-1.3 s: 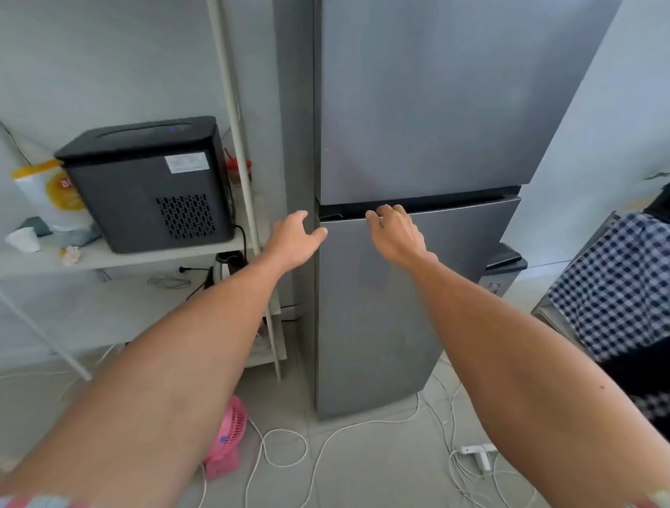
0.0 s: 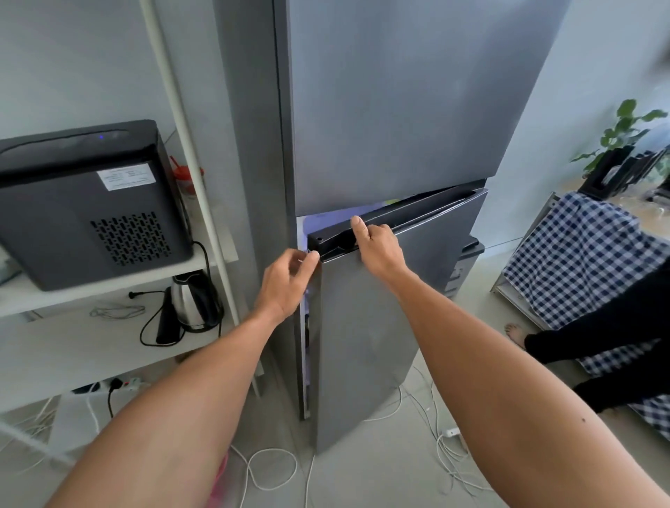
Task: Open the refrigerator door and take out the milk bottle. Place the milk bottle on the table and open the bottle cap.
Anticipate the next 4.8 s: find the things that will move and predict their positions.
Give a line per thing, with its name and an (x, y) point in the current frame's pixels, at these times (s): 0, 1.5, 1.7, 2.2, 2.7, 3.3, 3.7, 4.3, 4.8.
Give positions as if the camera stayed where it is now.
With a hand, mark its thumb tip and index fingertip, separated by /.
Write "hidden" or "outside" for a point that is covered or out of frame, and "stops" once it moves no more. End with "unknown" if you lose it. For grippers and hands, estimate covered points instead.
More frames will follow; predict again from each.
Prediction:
gray lower refrigerator door: (382, 309) (553, 340) (548, 337) (546, 318) (549, 330) (495, 381) (392, 380) (374, 320) (377, 300)
white plastic milk bottle: hidden (549, 394) (549, 394) (553, 393) (526, 389) (413, 381) (317, 342) (259, 292) (265, 278)
blue bottle cap: hidden (573, 359) (573, 359) (554, 356) (483, 342) (417, 311) (325, 273) (259, 229) (259, 218)
left hand: (316, 252)/(311, 263) (570, 359)/(567, 345) (545, 347)/(540, 330) (537, 366)/(561, 386) (474, 350)/(495, 372) (396, 314)/(403, 334) (307, 278)/(309, 306) (245, 242)/(238, 269) (244, 231)/(241, 259)
right hand: (357, 216)/(368, 249) outside outside outside outside (567, 322)/(562, 343) (406, 280)/(424, 285) (326, 259)/(336, 235) (318, 252)/(323, 221)

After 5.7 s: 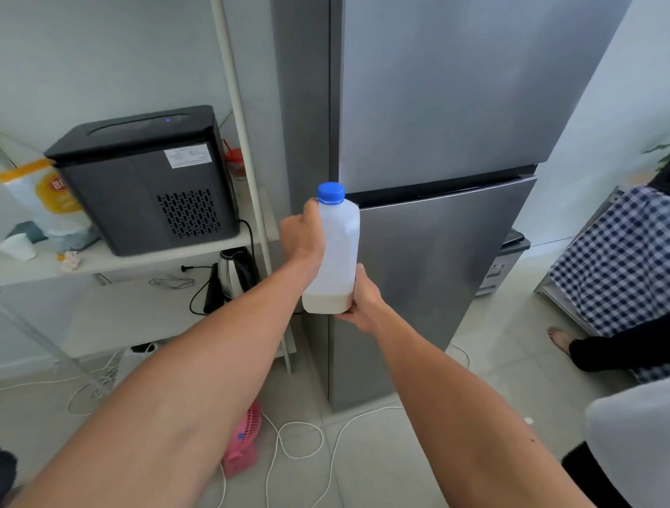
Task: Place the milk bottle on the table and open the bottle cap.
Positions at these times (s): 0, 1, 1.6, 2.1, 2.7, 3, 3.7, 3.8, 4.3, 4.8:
white plastic milk bottle: (330, 253) (628, 437) hidden hidden hidden hidden hidden hidden hidden hidden
blue bottle cap: (331, 192) outside hidden hidden hidden hidden hidden hidden hidden hidden
left hand: (317, 203)/(312, 228) (659, 351)/(635, 383) unknown
right hand: (352, 269)/(335, 278) (643, 461)/(597, 447) unknown

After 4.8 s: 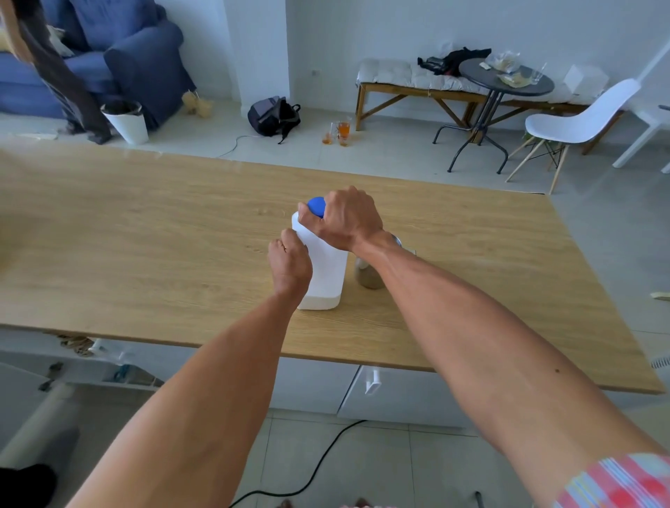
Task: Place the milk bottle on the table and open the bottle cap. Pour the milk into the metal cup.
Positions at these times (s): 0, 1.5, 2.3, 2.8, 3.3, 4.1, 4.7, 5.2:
blue bottle cap: (318, 207) (322, 199) (370, 299) (368, 311) stops
left hand: (290, 241)/(301, 255) (289, 240)/(297, 250) (293, 239)/(291, 249) (293, 237)/(294, 249) (292, 238)/(294, 249) (298, 220)/(299, 242) (338, 209)/(324, 230) (346, 223)/(334, 243)
right hand: (302, 207)/(340, 221) (307, 201)/(325, 196) (358, 308)/(365, 297) (353, 313)/(369, 299) (419, 242)/(408, 248) (394, 272)/(385, 278) stops

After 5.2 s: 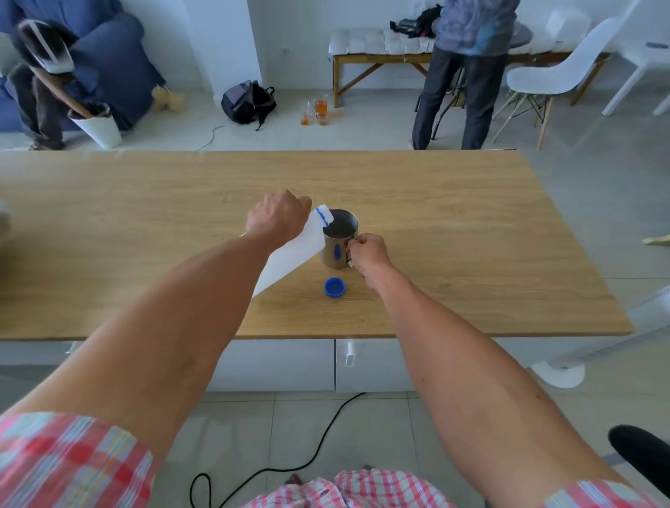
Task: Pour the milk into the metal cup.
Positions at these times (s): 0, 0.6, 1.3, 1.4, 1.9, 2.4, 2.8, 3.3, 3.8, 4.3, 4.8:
white plastic milk bottle: (274, 249) (269, 246) (267, 242) stops

